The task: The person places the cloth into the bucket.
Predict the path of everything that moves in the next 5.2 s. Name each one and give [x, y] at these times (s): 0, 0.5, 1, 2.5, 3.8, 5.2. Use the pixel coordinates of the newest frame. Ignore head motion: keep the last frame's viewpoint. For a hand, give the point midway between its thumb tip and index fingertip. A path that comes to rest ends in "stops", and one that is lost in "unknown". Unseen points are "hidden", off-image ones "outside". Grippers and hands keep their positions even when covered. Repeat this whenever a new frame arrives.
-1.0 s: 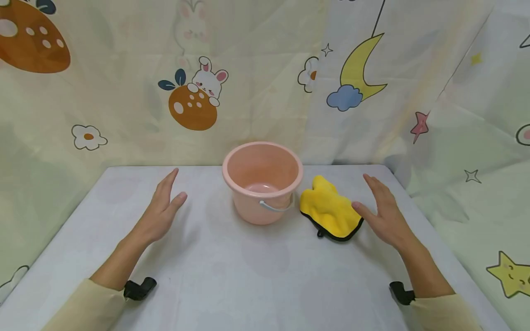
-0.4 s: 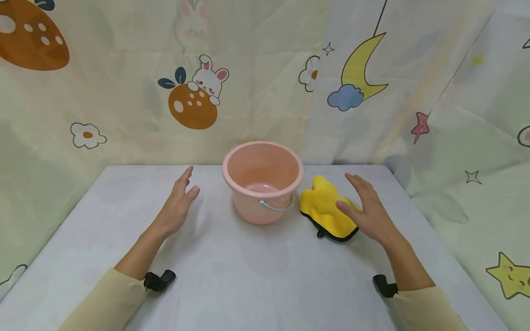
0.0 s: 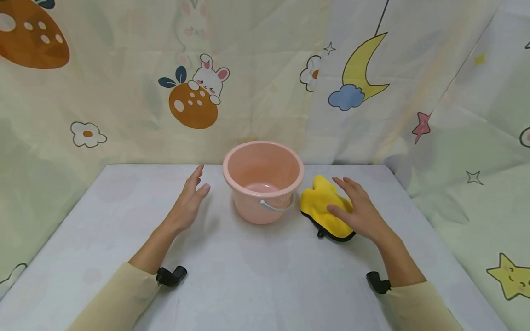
yellow cloth with black trim: [328, 209] [328, 209] [324, 211] [328, 191] [335, 158] [268, 154]
left hand: [206, 175] [217, 172] [225, 170] [230, 169] stops

